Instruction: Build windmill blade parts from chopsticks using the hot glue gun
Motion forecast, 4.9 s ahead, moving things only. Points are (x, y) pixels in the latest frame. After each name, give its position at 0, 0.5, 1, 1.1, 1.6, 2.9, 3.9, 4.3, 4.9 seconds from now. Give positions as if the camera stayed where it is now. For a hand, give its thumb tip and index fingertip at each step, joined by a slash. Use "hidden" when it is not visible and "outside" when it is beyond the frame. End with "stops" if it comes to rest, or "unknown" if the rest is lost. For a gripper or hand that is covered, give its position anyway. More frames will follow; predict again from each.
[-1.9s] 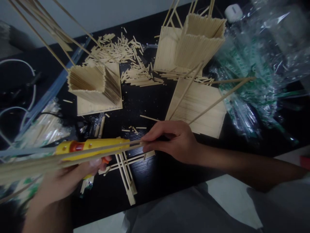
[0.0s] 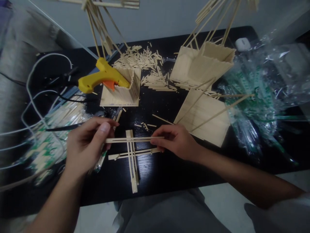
slotted chopstick blade piece: (130, 140) (130, 134) (129, 135) (128, 140) (128, 156) (132, 157) stops
left hand: (111, 123)/(116, 127) (111, 123)/(111, 127) (105, 124)/(106, 124) (105, 129)/(105, 130) (96, 154)/(98, 155) (109, 154)/(110, 155) (109, 153)/(112, 156) (114, 155)/(114, 157) (113, 155)/(114, 156)
right hand: (148, 145)/(152, 142) (150, 140)/(152, 138) (152, 137)/(151, 137) (150, 144)/(153, 141) (153, 150)/(149, 150) (155, 155)/(154, 155) (154, 159)/(146, 158) stops

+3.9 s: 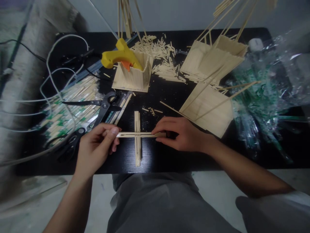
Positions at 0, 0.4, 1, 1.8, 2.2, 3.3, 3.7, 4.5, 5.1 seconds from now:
left hand: (118, 128)/(119, 132) (122, 130)/(121, 133) (121, 130)/(121, 132) (122, 129)/(122, 136) (122, 130)/(122, 136) (124, 128)/(124, 136) (124, 129)/(122, 136) (124, 128)/(122, 139) (123, 129)/(122, 135)

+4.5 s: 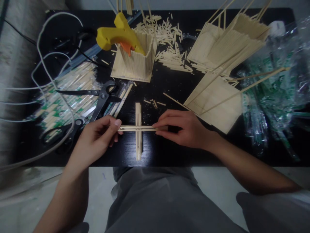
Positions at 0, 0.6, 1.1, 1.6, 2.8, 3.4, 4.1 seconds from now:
left hand: (123, 120)/(121, 132) (123, 121)/(122, 128) (125, 120)/(122, 128) (125, 121)/(122, 129) (125, 126)/(122, 127) (121, 121)/(120, 129) (125, 126)/(121, 135)

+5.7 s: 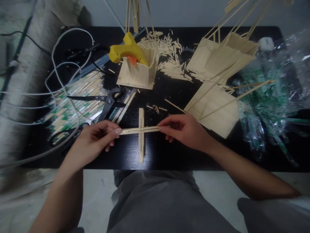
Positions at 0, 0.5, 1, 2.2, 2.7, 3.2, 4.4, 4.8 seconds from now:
left hand: (124, 131)/(120, 134) (128, 134)/(124, 138) (129, 134)/(123, 138) (127, 129)/(122, 129) (129, 128)/(122, 128) (126, 128)/(121, 128) (125, 135)/(122, 137) (123, 121)/(117, 121)
right hand: (158, 130)/(158, 129) (155, 132)/(156, 132) (154, 135)/(155, 132) (156, 133)/(155, 133) (155, 137)/(157, 133) (159, 136)/(156, 132) (152, 136)/(156, 134) (152, 136)/(157, 133)

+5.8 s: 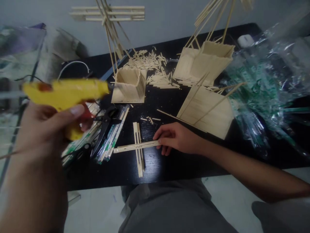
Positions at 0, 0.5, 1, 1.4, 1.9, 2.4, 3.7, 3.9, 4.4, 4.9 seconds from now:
yellow hot glue gun: (110, 105) (102, 141) (118, 145) (109, 142) (96, 138) (102, 136) (106, 147) (117, 147) stops
slotted chopstick blade piece: (137, 146) (138, 146) (142, 144) (139, 145) (134, 146) (136, 144) (138, 142) (143, 142) stops
right hand: (156, 144)/(155, 141) (159, 145)/(157, 142) (156, 147)/(156, 142) (153, 147)/(154, 143) (150, 149)/(152, 147) (147, 144)/(151, 143) (153, 141)/(154, 140) stops

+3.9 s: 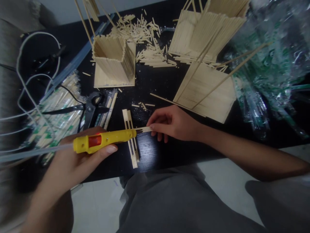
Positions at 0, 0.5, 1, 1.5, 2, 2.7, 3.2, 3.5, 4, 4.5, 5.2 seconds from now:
yellow hot glue gun: (103, 139) (105, 138) (103, 138) (104, 139) (105, 137) (74, 140) (59, 146) (67, 145) (68, 144) (66, 146) (64, 147)
slotted chopstick blade piece: (136, 131) (137, 130) (136, 130) (136, 130) (137, 130) (128, 132) stops
left hand: (114, 144)/(109, 147) (118, 143)/(107, 149) (117, 142)/(108, 144) (116, 144)/(110, 144) (116, 143)/(112, 144) (89, 142)/(90, 140) (71, 147)/(71, 145) (80, 146)/(78, 146) (79, 146)/(77, 142) (81, 146)/(76, 145) (81, 148)/(79, 148)

